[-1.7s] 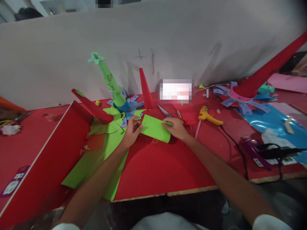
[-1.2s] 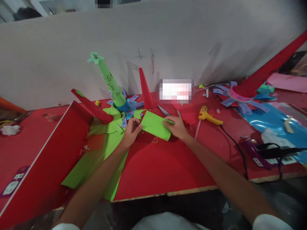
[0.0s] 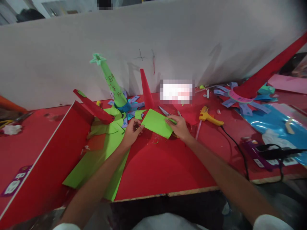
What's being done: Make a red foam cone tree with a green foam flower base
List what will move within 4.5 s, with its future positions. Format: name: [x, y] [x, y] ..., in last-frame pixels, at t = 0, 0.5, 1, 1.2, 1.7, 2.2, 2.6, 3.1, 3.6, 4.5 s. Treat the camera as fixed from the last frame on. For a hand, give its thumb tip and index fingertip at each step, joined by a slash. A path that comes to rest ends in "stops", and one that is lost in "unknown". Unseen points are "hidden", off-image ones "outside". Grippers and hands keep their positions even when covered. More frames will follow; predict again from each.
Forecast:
folded green foam sheet: [157, 124] [157, 124] [157, 124] [157, 125] [157, 125] [156, 126] [154, 126] [153, 126] [156, 133] [155, 132]
left hand: [144, 125]/[140, 125] [145, 126]/[139, 126] [144, 125]/[140, 125] [144, 126]/[140, 123] [145, 126]/[142, 132] [145, 127]/[141, 135] [147, 128]/[142, 140] [145, 126]/[141, 135] [147, 128]/[141, 136] [148, 129]/[143, 138]
right hand: [165, 119]/[165, 122] [165, 119]/[164, 121] [165, 119]/[164, 122] [165, 120]/[164, 122] [164, 120]/[163, 123] [164, 121]/[163, 123] [162, 122]/[161, 125] [159, 124]/[162, 127] [156, 128]/[167, 132] [157, 128]/[169, 132]

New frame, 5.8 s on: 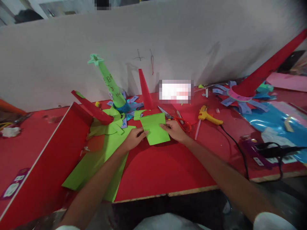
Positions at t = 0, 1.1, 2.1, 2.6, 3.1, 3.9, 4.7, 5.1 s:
folded green foam sheet: [156, 129] [155, 128] [157, 125] [158, 122] [154, 130] [154, 144] [153, 141] [155, 141]
left hand: [148, 131]/[142, 138] [149, 132]/[144, 138] [150, 134]/[146, 141] [150, 134]/[146, 140] [146, 127]/[144, 130] [147, 128]/[141, 134] [143, 126]/[141, 133] [144, 126]/[141, 134]
right hand: [158, 125]/[162, 131] [159, 124]/[164, 130] [161, 121]/[167, 128] [162, 120]/[169, 127] [156, 127]/[166, 132] [157, 127]/[160, 132] stops

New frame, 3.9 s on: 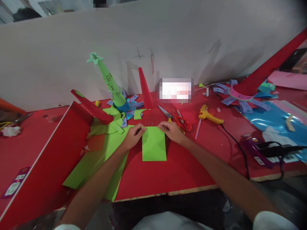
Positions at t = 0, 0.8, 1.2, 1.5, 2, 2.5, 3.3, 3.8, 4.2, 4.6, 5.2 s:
folded green foam sheet: [154, 143] [154, 141] [155, 140] [155, 140] [154, 135] [151, 129] [148, 122] [149, 125] [151, 123] [147, 123] [150, 128]
left hand: [147, 128]/[141, 134] [143, 126]/[141, 132] [144, 125]/[141, 133] [144, 125]/[141, 133] [144, 125]/[138, 136] [145, 126]/[142, 139] [149, 130]/[144, 145] [148, 131]/[141, 140] [148, 131]/[141, 141] [146, 129]/[137, 139] [148, 132]/[142, 142]

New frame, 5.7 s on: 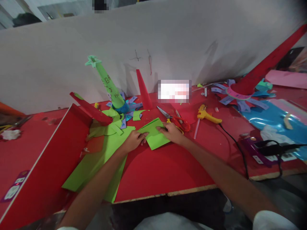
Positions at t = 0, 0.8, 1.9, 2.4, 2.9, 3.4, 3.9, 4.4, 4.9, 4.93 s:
folded green foam sheet: [155, 134] [155, 134] [155, 129] [148, 130] [151, 138] [150, 132] [146, 125] [154, 125] stops
left hand: [149, 132]/[144, 143] [141, 125]/[143, 125] [142, 125]/[139, 131] [141, 128]/[144, 126] [141, 128]/[146, 134] [145, 129]/[143, 125] [146, 134]/[152, 135] [142, 125]/[134, 114] [150, 137]/[145, 139] [149, 135]/[144, 137]
right hand: [155, 126]/[160, 132] [155, 126]/[163, 132] [158, 123]/[161, 129] [158, 124]/[156, 123] [162, 118]/[159, 115] [158, 122]/[156, 119] [158, 126]/[154, 119] [165, 117]/[162, 113] stops

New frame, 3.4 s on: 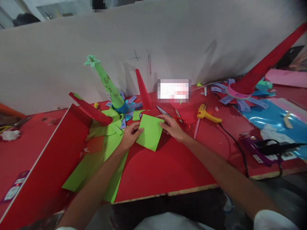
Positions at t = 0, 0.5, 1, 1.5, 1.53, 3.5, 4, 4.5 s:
folded green foam sheet: [150, 132] [145, 125] [154, 125] [155, 128] [155, 127] [139, 115] [141, 117] [137, 85]
scissors with red and yellow handles: [169, 118] [169, 118] [169, 118] [169, 118] [169, 118] [171, 115] [169, 115] [165, 123]
left hand: [144, 129]/[143, 125] [146, 134]/[152, 135] [142, 125]/[133, 114] [149, 137]/[145, 138] [148, 135]/[144, 137] [134, 120]/[132, 127] [138, 124]/[137, 131] [140, 98]/[134, 99]
right hand: [158, 122]/[155, 119] [158, 126]/[154, 119] [164, 116]/[162, 113] [166, 115]/[164, 113] [166, 115]/[164, 113] [160, 128]/[167, 129] [166, 126]/[164, 132] [163, 132]/[155, 135]

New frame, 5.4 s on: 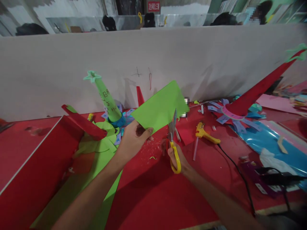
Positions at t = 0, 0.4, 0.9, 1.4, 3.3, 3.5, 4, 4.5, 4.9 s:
left hand: [153, 129]/[150, 127] [154, 129]/[151, 127] [155, 130]/[151, 128] [153, 129]/[150, 128] [150, 127]/[147, 129] [148, 126]/[146, 127] [149, 127]/[145, 131] [148, 124]/[146, 125] [149, 125]/[148, 126]

